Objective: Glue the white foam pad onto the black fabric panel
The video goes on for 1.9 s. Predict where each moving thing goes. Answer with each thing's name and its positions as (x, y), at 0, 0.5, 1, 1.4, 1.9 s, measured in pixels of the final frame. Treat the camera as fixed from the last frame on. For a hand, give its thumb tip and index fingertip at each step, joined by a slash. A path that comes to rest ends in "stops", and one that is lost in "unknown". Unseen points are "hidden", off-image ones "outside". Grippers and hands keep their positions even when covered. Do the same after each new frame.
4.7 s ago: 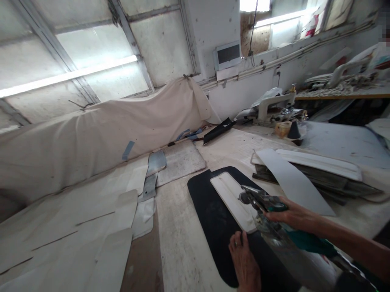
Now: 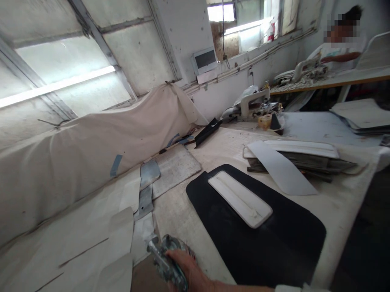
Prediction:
metal spray gun with teal grip and green hose: (169, 260) (172, 260) (177, 259) stops
right hand: (172, 291)/(164, 256) outside/(168, 249) (281, 277)/(263, 232) (314, 242)/(289, 225) (307, 235)/(290, 229)

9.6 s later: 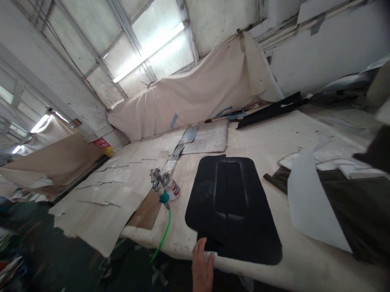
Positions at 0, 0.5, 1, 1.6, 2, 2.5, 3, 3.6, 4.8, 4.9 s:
black fabric panel: (230, 207) (215, 205) (187, 168) (199, 189) (202, 192) (200, 194) (196, 193) (192, 189) (205, 196) (205, 196)
left hand: (209, 254)/(207, 240) (200, 219)/(207, 210) (174, 156)/(177, 155) (179, 156)/(181, 153) (180, 159)/(181, 156) (180, 162)/(182, 158) (180, 167)/(183, 162) (170, 170)/(174, 168) (202, 212)/(206, 203) (198, 187)/(197, 181)

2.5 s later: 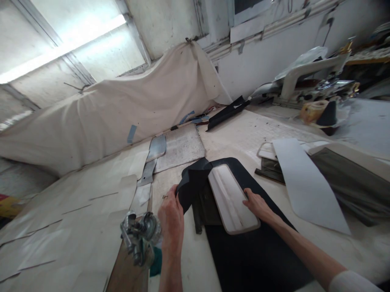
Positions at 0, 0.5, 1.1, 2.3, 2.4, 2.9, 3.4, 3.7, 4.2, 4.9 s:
black fabric panel: (232, 237) (226, 240) (213, 233) (219, 227) (219, 227) (220, 220) (219, 221) (223, 227) (224, 226) (227, 230)
left hand: (176, 193)/(176, 185) (179, 202)/(180, 191) (164, 214)/(166, 206) (229, 258)/(225, 238) (205, 217)/(197, 208) (190, 203)/(181, 198) (193, 200)/(188, 196) (195, 204)/(187, 195) (196, 204)/(183, 195) (196, 209)/(184, 198)
right hand: (245, 200)/(244, 194) (232, 198)/(229, 195) (218, 200)/(217, 193) (216, 199)/(218, 195) (216, 200)/(217, 195) (217, 199)/(217, 194) (215, 200)/(217, 195) (226, 202)/(220, 198) (228, 202)/(220, 198) (230, 205)/(220, 200)

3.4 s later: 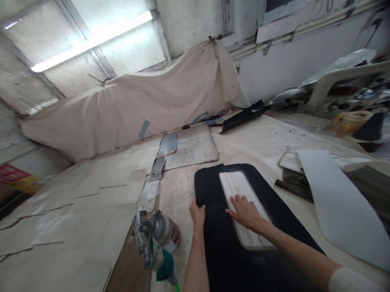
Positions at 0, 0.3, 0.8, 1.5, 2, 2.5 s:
black fabric panel: (233, 231) (236, 238) (238, 237) (242, 242) (259, 258) (259, 258)
left hand: (204, 203)/(199, 198) (206, 208)/(197, 197) (207, 208)/(194, 196) (208, 213)/(195, 200) (237, 239)/(234, 222) (243, 243)/(243, 228)
right hand: (229, 208)/(232, 202) (242, 211)/(235, 206) (245, 212)/(235, 205) (246, 215)/(235, 207) (283, 206)/(276, 195) (289, 214)/(286, 204)

